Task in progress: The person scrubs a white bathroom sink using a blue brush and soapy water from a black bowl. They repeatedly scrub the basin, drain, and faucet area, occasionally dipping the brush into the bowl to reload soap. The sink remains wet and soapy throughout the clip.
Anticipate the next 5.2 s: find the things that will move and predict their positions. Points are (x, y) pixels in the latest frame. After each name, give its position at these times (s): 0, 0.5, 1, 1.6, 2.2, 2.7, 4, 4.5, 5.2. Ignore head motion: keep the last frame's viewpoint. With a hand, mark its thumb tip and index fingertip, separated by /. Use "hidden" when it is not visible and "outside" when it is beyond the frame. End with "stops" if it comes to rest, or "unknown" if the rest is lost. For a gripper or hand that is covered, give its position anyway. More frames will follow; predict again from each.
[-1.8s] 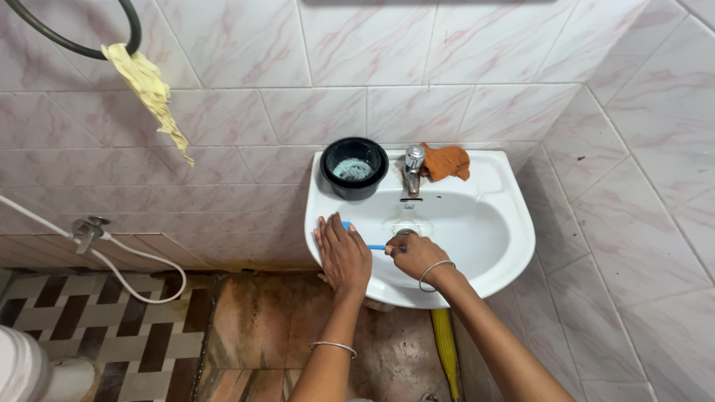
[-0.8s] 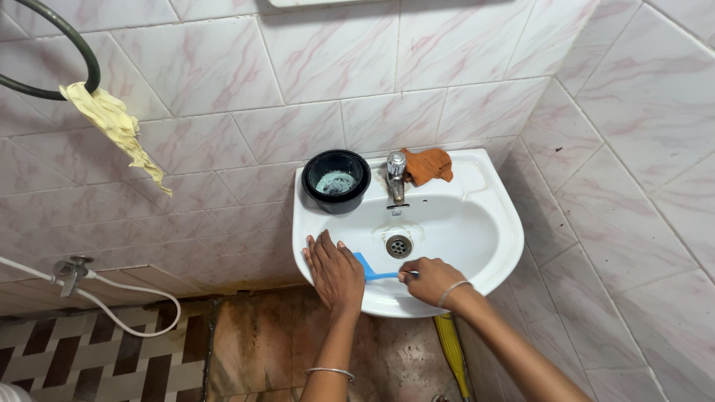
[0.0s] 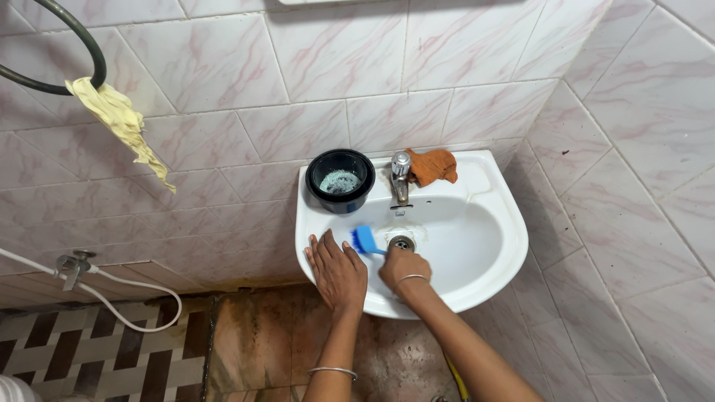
blue scrub brush: (365, 240) (353, 243) (379, 262) (388, 262) (393, 264) (397, 263) (401, 256) (386, 245) (410, 243)
right hand: (388, 261)/(389, 262) (386, 262)/(390, 263) (407, 270)/(410, 271) (413, 281)/(417, 278) (417, 277)/(421, 277) (419, 275)/(426, 274) (422, 270)/(427, 271) (411, 263)/(414, 260) (429, 262)/(429, 259)

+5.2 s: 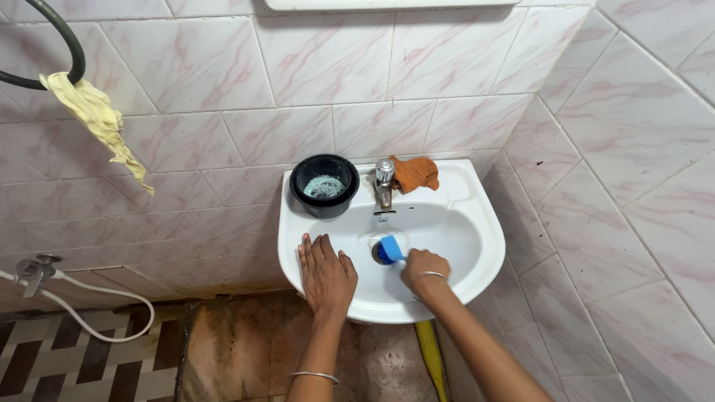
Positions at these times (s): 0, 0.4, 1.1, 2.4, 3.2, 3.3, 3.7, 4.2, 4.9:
blue scrub brush: (392, 249) (354, 260) (359, 251) (377, 265) (414, 240) (433, 239) (405, 259) (391, 278) (365, 267)
right hand: (411, 268)/(410, 265) (382, 282)/(383, 281) (385, 270)/(386, 271) (398, 287)/(397, 284) (435, 256)/(435, 255) (453, 260)/(452, 258) (429, 274)/(429, 274) (423, 290)/(428, 288) (394, 280)/(401, 279)

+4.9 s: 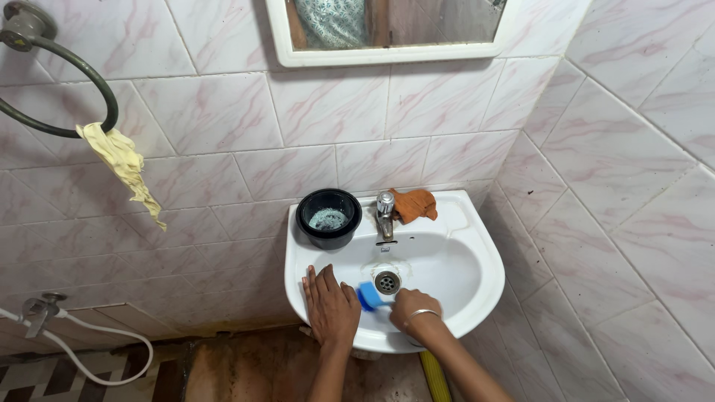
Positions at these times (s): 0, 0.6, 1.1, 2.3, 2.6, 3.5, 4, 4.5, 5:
blue scrub brush: (370, 296) (368, 296) (397, 299) (304, 270) (298, 250) (302, 268) (310, 277) (299, 262) (300, 245)
left hand: (342, 284)/(327, 266) (343, 287)/(327, 269) (343, 284)/(327, 266) (296, 302)/(286, 293) (297, 305)/(285, 293) (290, 317)/(295, 289) (296, 322)/(300, 289) (291, 322)/(292, 290) (290, 322)/(292, 290)
right hand: (398, 308)/(405, 307) (395, 311)/(401, 314) (421, 309)/(425, 312) (330, 291)/(333, 286) (320, 276)/(322, 270) (327, 293)/(332, 290) (332, 305)/(339, 306) (324, 293)/(327, 288) (321, 279)/(324, 272)

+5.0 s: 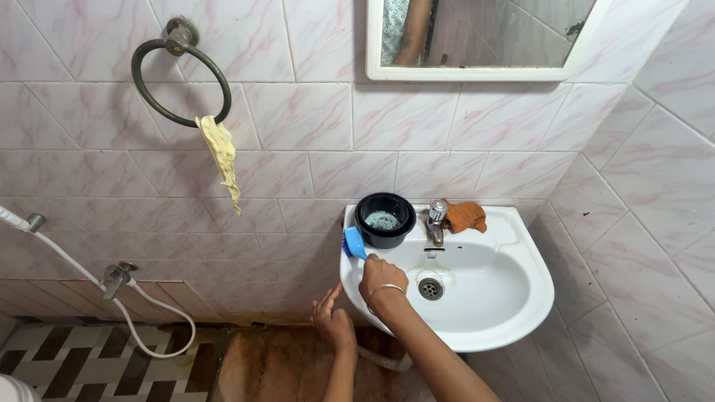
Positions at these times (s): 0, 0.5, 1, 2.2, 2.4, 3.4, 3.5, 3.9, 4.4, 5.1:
blue scrub brush: (355, 243) (355, 249) (363, 278) (462, 335) (432, 328) (535, 312) (548, 296) (530, 320) (547, 313) (549, 307)
left hand: (337, 315)/(341, 286) (339, 314)/(340, 286) (342, 320)/(342, 288) (341, 301)/(341, 293) (356, 298)/(330, 298) (416, 296)/(403, 269) (414, 297)/(402, 269) (418, 298)/(406, 271) (474, 310)/(465, 280) (492, 310)/(485, 284)
right hand: (373, 277)/(375, 271) (375, 287)/(376, 279) (383, 317)/(387, 310) (516, 365)/(511, 355) (485, 360)/(482, 351) (570, 359)/(573, 353) (579, 340)/(582, 337) (556, 370)/(562, 361) (565, 356)/(568, 358) (567, 349)/(567, 351)

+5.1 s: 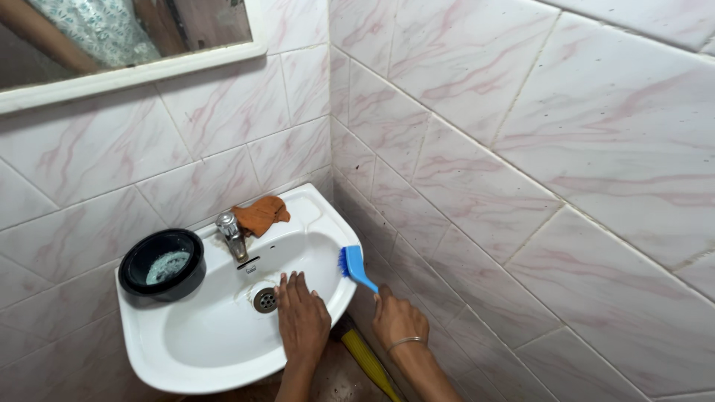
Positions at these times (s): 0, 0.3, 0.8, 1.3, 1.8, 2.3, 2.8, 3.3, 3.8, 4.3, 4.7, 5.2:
blue scrub brush: (355, 265) (341, 233) (346, 233) (353, 242) (348, 235) (324, 212) (312, 200) (316, 204) (312, 215) (305, 214) (302, 195) (308, 196)
right hand: (377, 295)/(382, 293) (362, 261)/(366, 265) (367, 259)/(371, 258) (374, 267)/(378, 267) (370, 263)/(374, 268) (343, 232)/(348, 239) (333, 222)/(335, 223) (336, 228)/(337, 222) (329, 249)/(332, 224) (332, 242)/(326, 221) (323, 224)/(320, 208) (333, 225)/(326, 202)

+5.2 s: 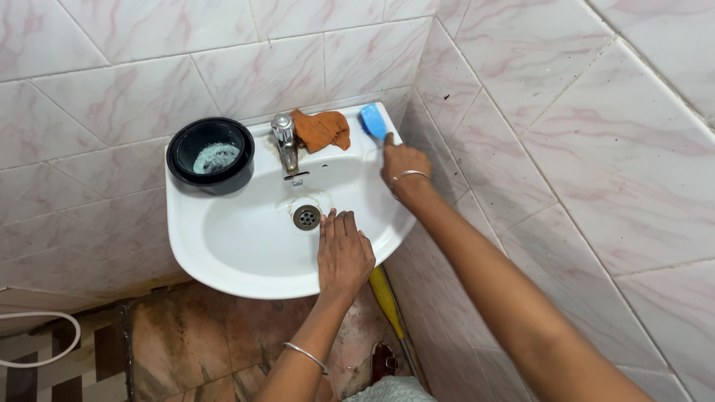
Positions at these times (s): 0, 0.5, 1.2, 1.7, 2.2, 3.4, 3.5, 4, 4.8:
blue scrub brush: (373, 123) (376, 134) (374, 132) (351, 147) (325, 142) (315, 153) (313, 149) (312, 154) (313, 147)
orange cloth: (321, 130) (319, 140) (319, 150) (321, 157) (315, 154) (367, 142) stops
left hand: (359, 235)/(348, 215) (357, 235)/(346, 215) (354, 236)/(344, 216) (356, 239)/(345, 220) (357, 238)/(347, 217) (281, 246)/(267, 227) (280, 249)/(270, 231) (284, 246)/(275, 228) (286, 243)/(276, 228)
right hand: (394, 164)/(392, 135) (403, 174)/(394, 144) (396, 171)/(390, 149) (384, 181)/(377, 160) (359, 179)/(352, 157) (334, 182)/(334, 172) (331, 176)/(332, 167) (325, 186)/(326, 177) (326, 172)/(329, 166)

